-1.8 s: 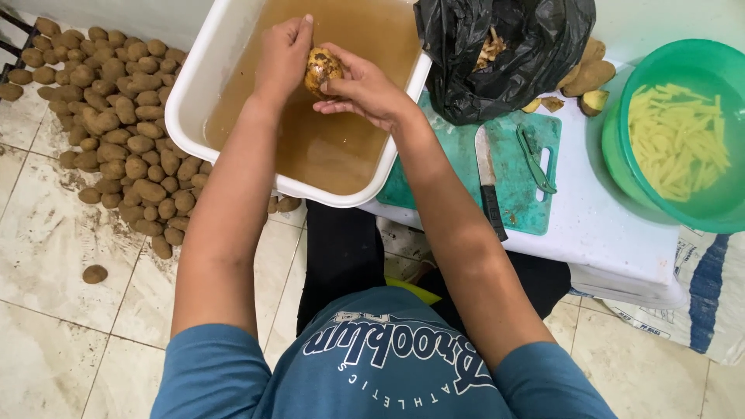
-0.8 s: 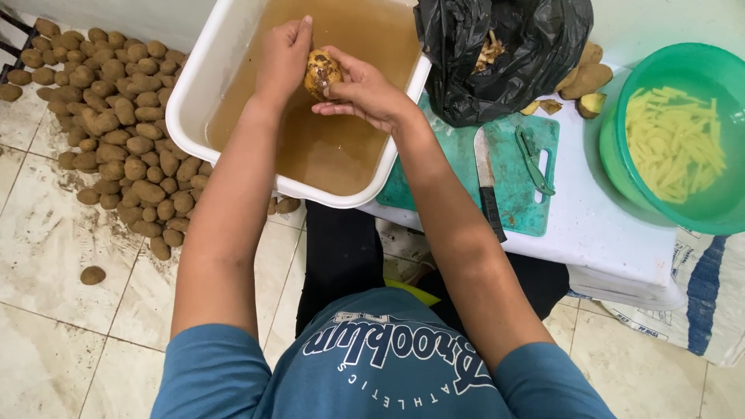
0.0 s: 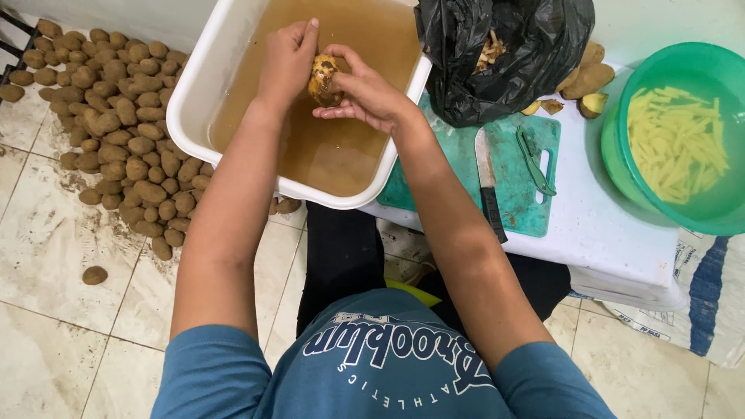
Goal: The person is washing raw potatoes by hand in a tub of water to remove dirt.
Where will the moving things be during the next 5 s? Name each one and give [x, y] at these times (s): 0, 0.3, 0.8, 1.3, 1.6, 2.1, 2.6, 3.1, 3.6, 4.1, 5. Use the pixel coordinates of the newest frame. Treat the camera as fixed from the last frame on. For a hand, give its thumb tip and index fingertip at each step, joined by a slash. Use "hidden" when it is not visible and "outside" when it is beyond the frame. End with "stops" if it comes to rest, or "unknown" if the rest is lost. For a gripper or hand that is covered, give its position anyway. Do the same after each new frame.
yellow-brown potato: [325, 79] [325, 74] [332, 79] [335, 77] [337, 80] [334, 77] [334, 75] [330, 74] [331, 74] [325, 113] [330, 87]
left hand: [315, 22]/[300, 56] [314, 19]/[303, 55] [323, 27]/[315, 59] [325, 27]/[313, 62] [326, 28]/[315, 63] [323, 26]/[311, 62] [321, 23]/[315, 61] [315, 17]/[317, 60] [320, 19]/[313, 63] [336, 89]/[326, 103] [328, 54]/[333, 86]
right hand: [332, 87]/[320, 55] [333, 83]/[320, 47] [333, 73]/[326, 51] [334, 77]/[326, 50] [334, 68]/[327, 52] [333, 78]/[326, 52] [340, 76]/[327, 50] [341, 75]/[324, 48] [334, 69]/[328, 53] [341, 126]/[342, 96] [317, 105]/[327, 77]

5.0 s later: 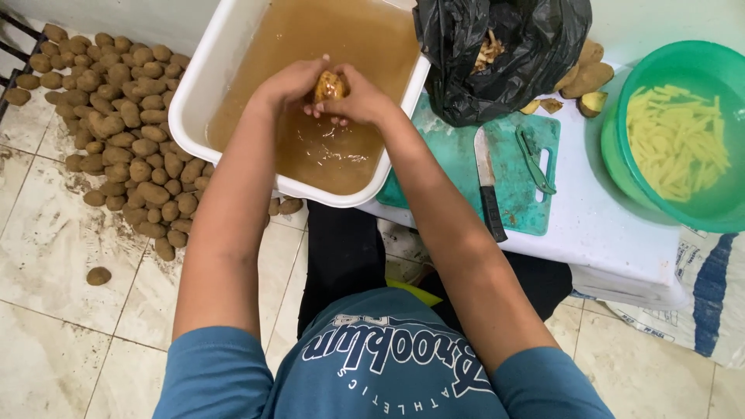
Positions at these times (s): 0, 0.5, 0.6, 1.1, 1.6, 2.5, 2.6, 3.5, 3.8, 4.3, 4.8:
yellow-brown potato: [331, 88] [330, 89] [330, 86] [332, 106] [339, 122] [336, 99] [338, 91] [346, 75] stops
left hand: [328, 56]/[333, 87] [324, 43]/[327, 83] [325, 44]/[324, 95] [337, 61]/[336, 99] [334, 77]/[330, 100] [331, 44]/[337, 79] [336, 46]/[348, 94] [337, 89]/[358, 64] [346, 86]/[358, 68] [343, 86]/[357, 66] [343, 86]/[355, 57]
right hand: [318, 107]/[328, 78] [327, 71]/[321, 69] [318, 100]/[324, 73] [331, 85]/[325, 89] [338, 151]/[347, 114] [336, 66]/[335, 90] [347, 54]/[346, 76] [370, 43]/[358, 65] [369, 39]/[354, 61] [365, 39]/[352, 59] [362, 34]/[350, 57]

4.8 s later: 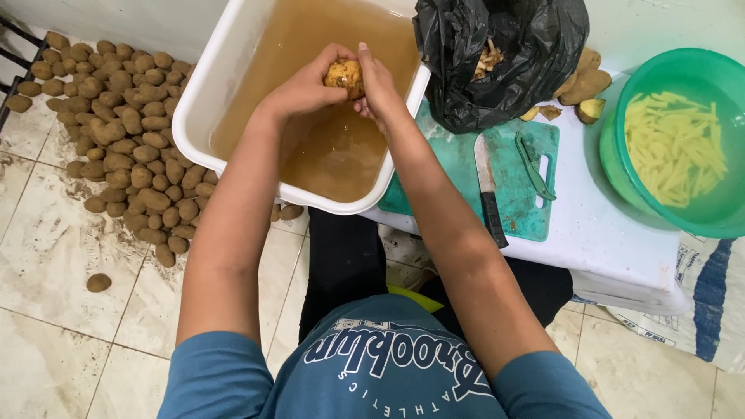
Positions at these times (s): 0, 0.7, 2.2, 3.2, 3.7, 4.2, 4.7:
yellow-brown potato: [345, 78] [342, 70] [342, 73] [344, 73] [345, 70] [341, 63] [334, 59]
left hand: [343, 94]/[354, 66] [334, 82]/[353, 55] [337, 83]/[349, 63] [341, 88]/[354, 65] [329, 71]/[342, 66] [332, 59]/[337, 62] [319, 36]/[329, 56]
right hand: [361, 43]/[349, 65] [356, 49]/[352, 64] [356, 47]/[351, 67] [363, 45]/[356, 67] [367, 41]/[353, 59] [360, 33]/[345, 63] [355, 44]/[340, 42]

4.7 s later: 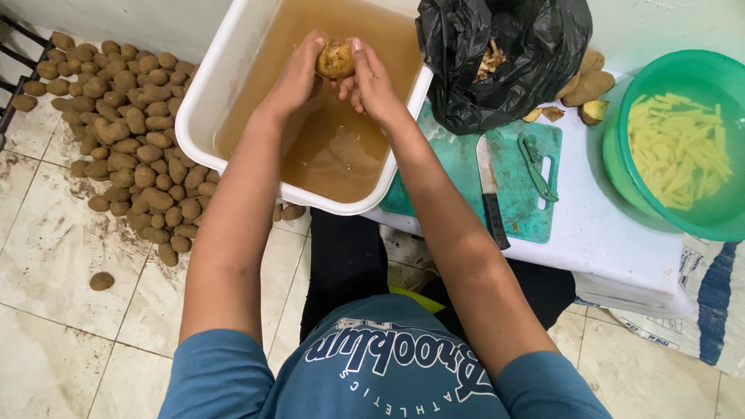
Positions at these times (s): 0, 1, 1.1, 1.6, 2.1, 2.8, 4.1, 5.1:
left hand: [322, 37]/[332, 57] [323, 36]/[317, 58] [319, 34]/[316, 54] [319, 37]/[321, 50] [325, 40]/[324, 56] [329, 42]/[329, 52] [313, 41]/[304, 61] [319, 41]/[311, 60]
right hand: [358, 44]/[342, 43] [323, 76]/[330, 42] [324, 72]/[329, 39] [340, 65]/[326, 40] [341, 72]/[333, 45] [341, 73]/[336, 47] [334, 88]/[329, 45] [334, 85]/[330, 46]

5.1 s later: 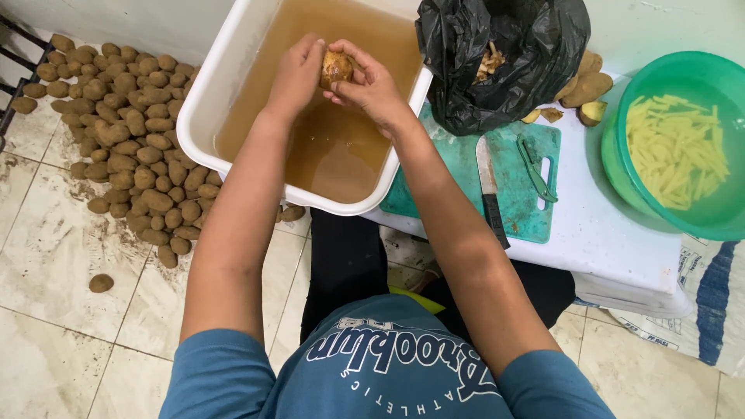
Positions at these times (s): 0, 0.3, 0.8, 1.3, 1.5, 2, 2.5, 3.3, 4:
left hand: [319, 43]/[311, 62] [319, 31]/[324, 52] [324, 40]/[323, 55] [323, 38]/[322, 55] [321, 36]/[320, 54] [327, 40]/[323, 58] [325, 39]/[323, 57] [319, 38]/[334, 52] [320, 43]/[336, 53]

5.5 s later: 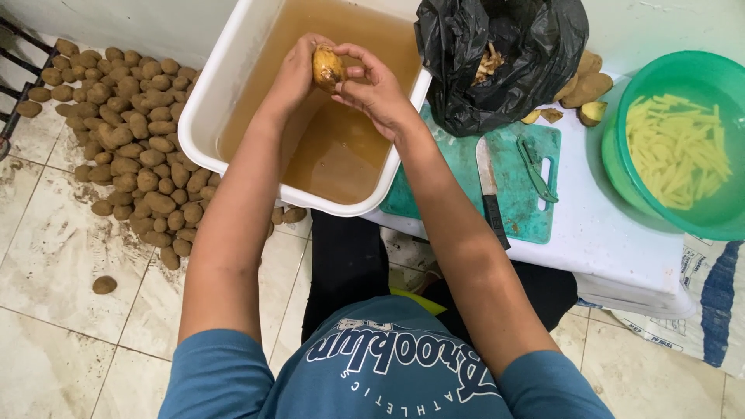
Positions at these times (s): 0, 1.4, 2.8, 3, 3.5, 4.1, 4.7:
yellow-brown potato: [328, 69] [332, 74] [332, 76] [333, 77] [325, 124] [327, 127] [316, 99]
left hand: [310, 40]/[334, 52] [316, 46]/[335, 57] [317, 47]/[335, 61] [319, 48]/[335, 61] [334, 108]/[321, 112] [336, 106]/[324, 113] [312, 64]/[310, 81]
right hand: [338, 85]/[335, 53] [336, 82]/[341, 61] [343, 92]/[342, 62] [340, 93]/[342, 65] [351, 151]/[354, 146] [353, 145]/[343, 130] [322, 93]/[344, 91]

